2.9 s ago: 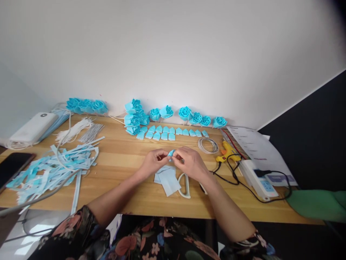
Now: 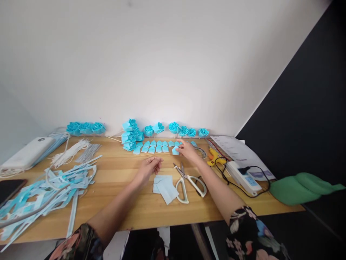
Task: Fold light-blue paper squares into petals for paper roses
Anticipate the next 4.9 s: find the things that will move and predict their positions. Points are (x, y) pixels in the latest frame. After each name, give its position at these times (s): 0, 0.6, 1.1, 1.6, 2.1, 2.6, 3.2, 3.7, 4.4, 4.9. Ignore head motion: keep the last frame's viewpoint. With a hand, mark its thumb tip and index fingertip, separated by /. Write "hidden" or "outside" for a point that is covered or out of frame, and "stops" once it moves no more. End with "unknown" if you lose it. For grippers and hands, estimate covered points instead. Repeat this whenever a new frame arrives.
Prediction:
right hand: (177, 149)/(175, 141) (172, 149)/(171, 141) (174, 155)/(174, 150) (175, 153)/(174, 155) (174, 154)/(174, 151) (177, 152)/(177, 153) (177, 151)/(177, 152) (173, 152)/(171, 141) (171, 151)/(167, 141) (171, 152)/(166, 141)

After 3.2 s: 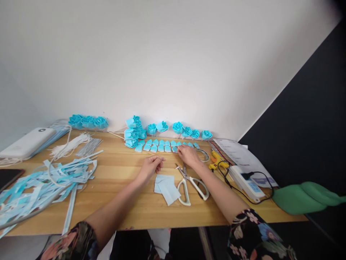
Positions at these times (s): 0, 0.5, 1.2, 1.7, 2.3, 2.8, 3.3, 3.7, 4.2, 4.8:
light-blue paper square: (169, 191) (169, 191) (169, 191) (169, 191) (169, 191) (169, 191) (167, 187) (176, 163) (162, 156) (167, 159)
left hand: (164, 157)/(164, 161) (164, 157)/(165, 161) (164, 157)/(165, 161) (164, 158)/(165, 162) (164, 157)/(165, 161) (171, 166)/(172, 172) (170, 164)/(170, 170) (162, 153)/(167, 164) (167, 159)/(168, 157) (172, 163)/(172, 165)
right hand: (180, 151)/(179, 152) (175, 152)/(174, 141) (173, 151)/(170, 141) (173, 152)/(169, 141) (171, 184)/(170, 181) (177, 187)/(173, 190) (173, 202)/(168, 206) (186, 158)/(184, 159) (175, 161)/(168, 159) (176, 162)/(174, 151)

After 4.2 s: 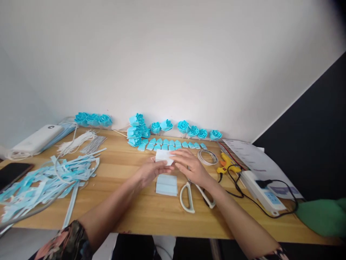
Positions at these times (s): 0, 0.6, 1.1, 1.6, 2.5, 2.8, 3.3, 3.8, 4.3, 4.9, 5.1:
light-blue paper square: (164, 157) (170, 160) (167, 159) (170, 160) (172, 160) (173, 159) (172, 159) (171, 163) (171, 160) stops
left hand: (170, 161)/(171, 158) (175, 165)/(175, 167) (171, 161)/(171, 163) (172, 162)/(173, 165) (173, 164)/(170, 169) (172, 162)/(171, 169) (171, 161)/(172, 165) (172, 163)/(173, 168) (171, 161)/(173, 159) (171, 160)/(171, 161) (171, 162)/(172, 162)
right hand: (178, 164)/(170, 161) (179, 164)/(178, 152) (181, 164)/(176, 155) (179, 163)/(178, 164) (178, 166)/(176, 151) (177, 167)/(176, 150) (185, 161)/(182, 146) (177, 169)/(173, 172) (175, 169)/(171, 170) (177, 166)/(174, 166) (177, 165)/(176, 165)

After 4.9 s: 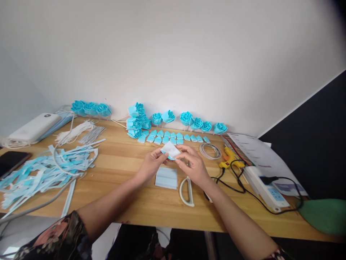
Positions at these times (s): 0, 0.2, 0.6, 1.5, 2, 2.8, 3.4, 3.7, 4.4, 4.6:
light-blue paper square: (170, 151) (171, 152) (172, 152) (174, 155) (177, 155) (175, 164) (174, 165) (173, 164) (174, 162) (176, 162)
left hand: (172, 154)/(171, 154) (172, 155)/(173, 155) (173, 156)/(173, 156) (176, 162)/(173, 167) (173, 156)/(171, 165) (175, 159)/(169, 170) (176, 157)/(173, 163) stops
right hand: (178, 160)/(175, 160) (178, 158)/(177, 158) (179, 158)/(178, 155) (178, 159)/(176, 148) (177, 160)/(174, 151) (179, 160)/(177, 158) (182, 161)/(176, 161) (180, 161)/(174, 158) (175, 162)/(177, 166) (175, 163)/(179, 167)

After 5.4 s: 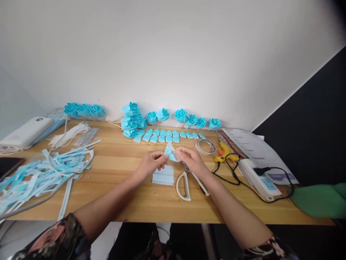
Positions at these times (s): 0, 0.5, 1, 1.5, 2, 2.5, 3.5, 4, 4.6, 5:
light-blue paper square: (170, 152) (171, 153) (171, 155) (168, 153) (168, 153) (169, 152) (170, 160) (171, 160) (169, 157) (169, 157)
left hand: (170, 156)/(167, 163) (171, 157)/(167, 165) (173, 158)/(169, 164) (168, 153)/(165, 159) (170, 156)/(166, 162) (171, 155)/(167, 163) (174, 162)/(168, 166) (172, 159)/(168, 164) stops
right hand: (176, 151)/(175, 157) (173, 154)/(175, 159) (172, 155)/(175, 160) (176, 159)/(168, 156) (173, 157)/(171, 157) (173, 157)/(171, 144) (173, 156)/(170, 157) (176, 157)/(167, 156) (177, 152)/(171, 142) (174, 156)/(169, 144)

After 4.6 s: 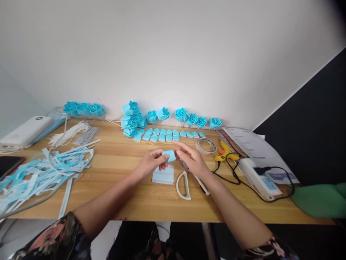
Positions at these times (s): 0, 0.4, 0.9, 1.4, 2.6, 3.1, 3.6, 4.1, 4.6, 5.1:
right hand: (177, 152)/(171, 142) (175, 155)/(169, 143) (174, 156)/(168, 145) (191, 142)/(187, 137) (185, 158)/(179, 154) (177, 162)/(169, 158) (176, 162)/(169, 159) (178, 158)/(172, 149) (176, 156)/(174, 146) (175, 157)/(172, 147)

